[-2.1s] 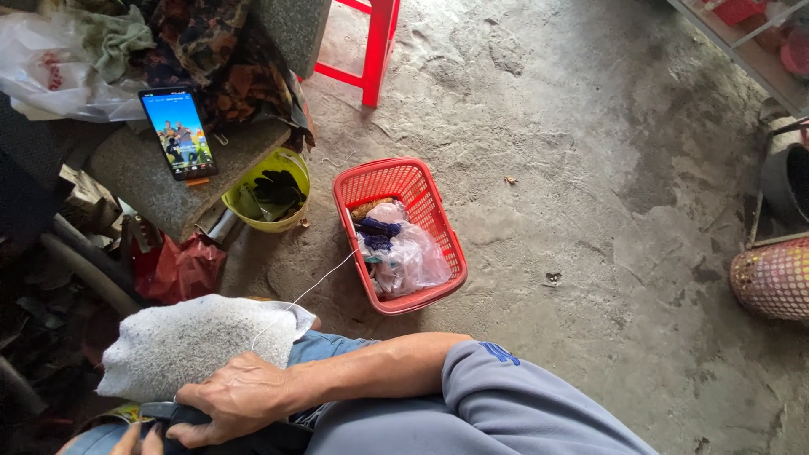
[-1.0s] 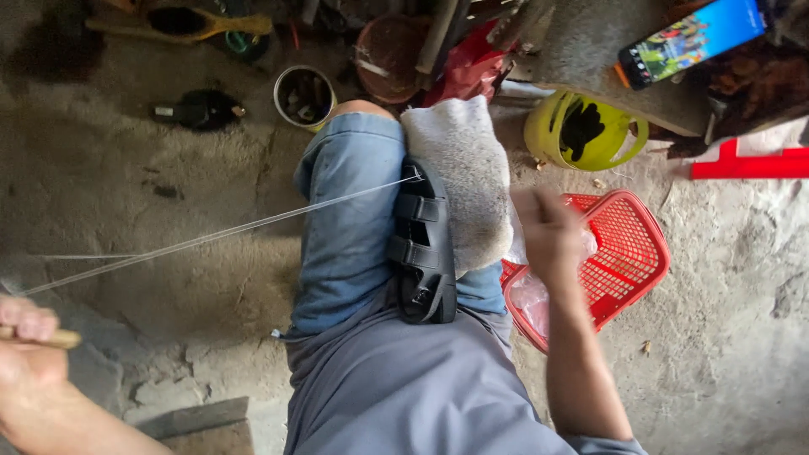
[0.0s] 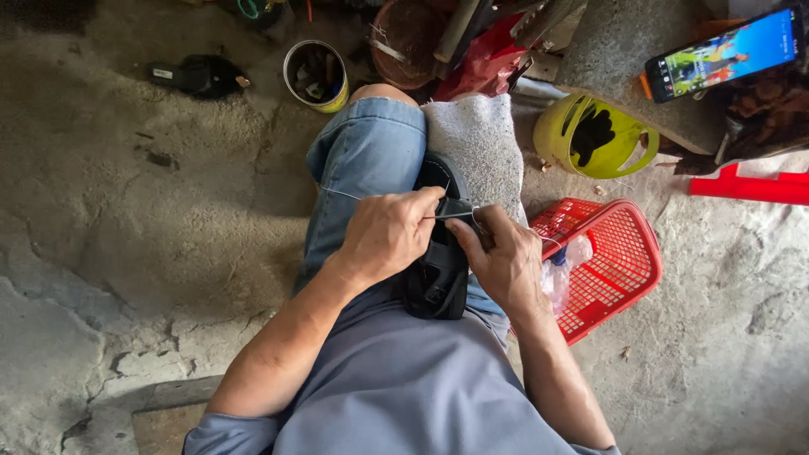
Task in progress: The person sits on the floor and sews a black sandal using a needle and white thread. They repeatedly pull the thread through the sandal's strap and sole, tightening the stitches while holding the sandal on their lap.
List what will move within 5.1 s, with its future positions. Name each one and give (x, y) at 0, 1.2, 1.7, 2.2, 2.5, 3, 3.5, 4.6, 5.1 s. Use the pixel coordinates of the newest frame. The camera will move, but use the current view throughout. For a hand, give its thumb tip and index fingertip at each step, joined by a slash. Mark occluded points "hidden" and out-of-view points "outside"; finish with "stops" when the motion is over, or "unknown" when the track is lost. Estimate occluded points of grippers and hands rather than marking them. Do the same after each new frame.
black sandal: (439, 243) (456, 233) (457, 233) (435, 237) (436, 236) (433, 236) (444, 240) stops
sewing awl needle with wooden handle: (442, 216) (475, 197) (477, 196) (439, 180) (454, 174) (422, 176) (440, 178) (376, 198) (410, 198)
white thread: (348, 195) (400, 192) (400, 192) (468, 179) (550, 233) (501, 178) (476, 191) (412, 183) (423, 182)
left hand: (424, 207)/(446, 194) (445, 224)/(470, 203) (445, 223)/(469, 202) (403, 193)/(437, 182) (419, 180)/(450, 177) (410, 181)/(424, 178) (432, 189)/(441, 177) (399, 205)/(361, 218) (405, 199)/(399, 199)
right hand: (450, 226)/(474, 221) (484, 211)/(485, 203) (482, 209)/(486, 204) (442, 204)/(464, 184) (442, 202)/(463, 182) (534, 176)/(545, 169) (487, 205)/(480, 198) (483, 229)/(470, 218) (441, 213)/(472, 168)

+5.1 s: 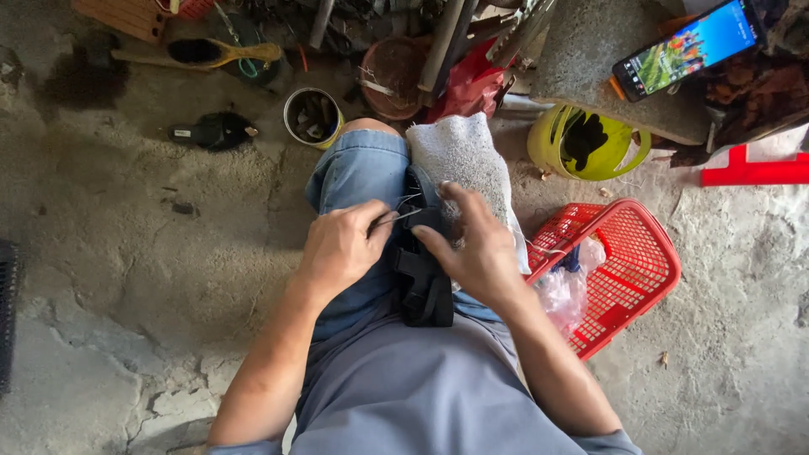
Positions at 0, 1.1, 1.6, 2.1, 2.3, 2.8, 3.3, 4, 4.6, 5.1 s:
sewing awl needle with wooden handle: (394, 219) (270, 264) (350, 244) (418, 226) (419, 230) (419, 211) (418, 209) (417, 207) (424, 193) (400, 203)
white thread: (404, 202) (347, 227) (361, 202) (339, 209) (339, 210) (344, 213) (341, 211) (334, 208) (519, 224) (463, 172)
left hand: (389, 219)/(385, 221) (269, 268)/(278, 262) (290, 211)/(294, 192) (401, 216)/(407, 220) (405, 219)/(422, 212) (401, 236)/(415, 217) (395, 232)/(413, 214) (390, 227)/(409, 213) (396, 202)/(423, 196) (388, 213)/(398, 205)
right hand: (421, 229)/(446, 185) (439, 231)/(458, 223) (524, 212)/(509, 229) (426, 234)/(452, 214) (434, 233)/(459, 220) (436, 231)/(457, 210) (440, 230)/(457, 212) (438, 228)/(454, 212) (423, 227)/(442, 204) (530, 178)/(540, 168)

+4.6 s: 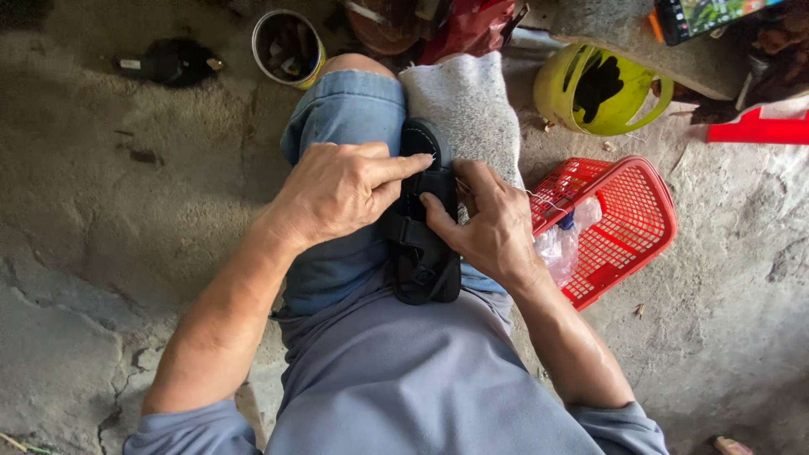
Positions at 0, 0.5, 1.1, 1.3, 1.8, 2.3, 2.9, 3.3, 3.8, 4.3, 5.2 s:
sewing awl needle with wooden handle: (430, 158) (399, 169) (410, 173) (408, 172) (410, 169) (305, 200) (322, 193) (348, 178) (405, 200) (405, 174) (401, 179)
white thread: (537, 198) (475, 132) (459, 181) (444, 165) (450, 165) (375, 177) (389, 169) (397, 173) (411, 183) (420, 167) (371, 173)
left hand: (396, 169)/(428, 162) (386, 180)/(397, 171) (413, 189)/(410, 173) (413, 192)/(409, 173) (416, 190)/(410, 172) (356, 212)/(294, 208) (354, 180)/(348, 203) (362, 174)/(373, 169) (407, 215)/(392, 230) (395, 174)/(395, 171) (312, 183)/(314, 155)
right hand: (426, 197)/(449, 171) (552, 142)/(565, 130) (474, 202)/(469, 195) (447, 174)/(445, 159) (450, 182)/(446, 152) (461, 179)/(457, 156) (540, 230)/(510, 227) (493, 227)/(487, 234) (428, 208)/(456, 167) (433, 208)/(460, 172) (479, 172)/(482, 139)

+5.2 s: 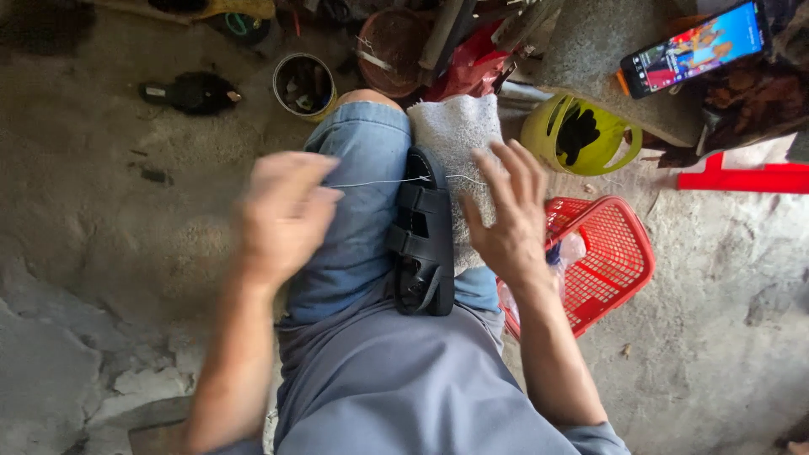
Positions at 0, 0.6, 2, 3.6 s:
black sandal: (425, 234) (427, 233) (465, 234) (426, 225)
sewing awl needle with wooden handle: (402, 191) (400, 193) (472, 229) (449, 175)
white thread: (377, 182) (427, 179) (417, 190) (417, 190)
left hand: (322, 191)/(327, 165) (411, 194)/(424, 189) (433, 259)/(465, 232) (413, 180)/(441, 175)
right hand: (471, 189)/(474, 158) (433, 226)/(458, 173) (486, 260)/(490, 231) (414, 222)/(444, 188)

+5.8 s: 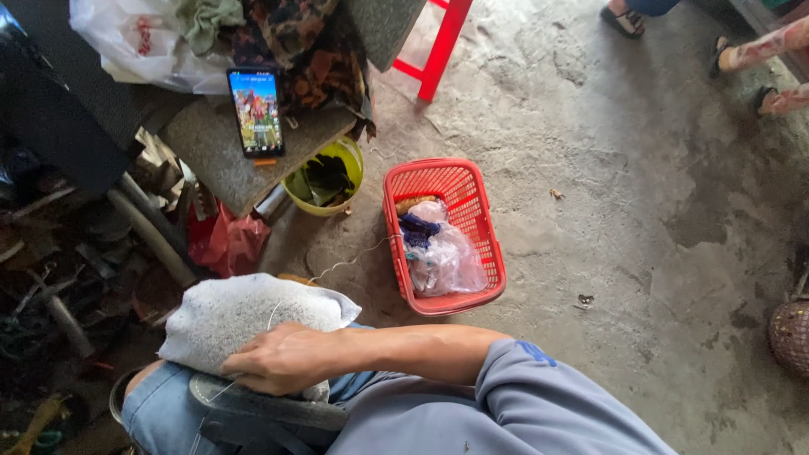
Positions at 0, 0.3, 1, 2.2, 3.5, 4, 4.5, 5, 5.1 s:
black sandal: (268, 412) (263, 425) (257, 402) (255, 407) (251, 403) stops
sewing awl needle with wooden handle: hidden hidden outside (209, 420) outside outside (206, 426) (232, 410) (225, 405)
white thread: (276, 313) (193, 422) (175, 418) (190, 408) outside outside outside outside outside
right hand: (240, 379)/(229, 372) (283, 385)/(265, 389) (250, 404)/(214, 373) (239, 406)/(216, 397) (298, 304)/(318, 307) (278, 297)/(291, 308) (270, 362)/(257, 361) (294, 370)/(262, 364) (307, 373)/(266, 360)

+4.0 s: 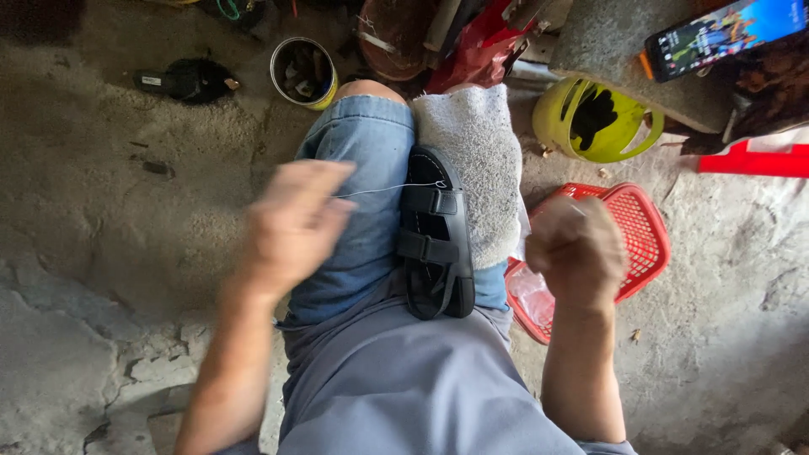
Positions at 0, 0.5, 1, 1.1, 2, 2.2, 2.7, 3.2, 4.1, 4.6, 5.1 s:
black sandal: (436, 234) (438, 231) (442, 231) (441, 236) (537, 216) (532, 209) (551, 228) (546, 217) (538, 203) (535, 202) (535, 224)
sewing awl needle with wooden handle: (298, 224) (420, 219) (435, 228) (436, 219) (373, 221) (451, 212) (501, 216) (517, 202) (514, 173) (503, 173) (488, 177)
white thread: (386, 188) (324, 186) (337, 190) stops
left hand: (346, 198)/(355, 165) (405, 200)/(426, 192) (423, 219)/(438, 175) (440, 217)/(441, 186) (377, 226)/(392, 198) (426, 250)/(445, 224) (470, 241)/(487, 220) (484, 224)/(502, 203) (485, 189)/(477, 196) (476, 187)/(467, 198) (466, 193)/(468, 191)
right hand: (589, 222)/(574, 237) (481, 230)/(476, 217) (479, 254)/(479, 225) (478, 265)/(484, 227) (587, 239)/(561, 239) (579, 233)/(559, 229) (576, 254)/(595, 212) (581, 239)/(569, 214) (578, 208)/(565, 224) (578, 209)/(564, 220) (541, 242)/(539, 253)

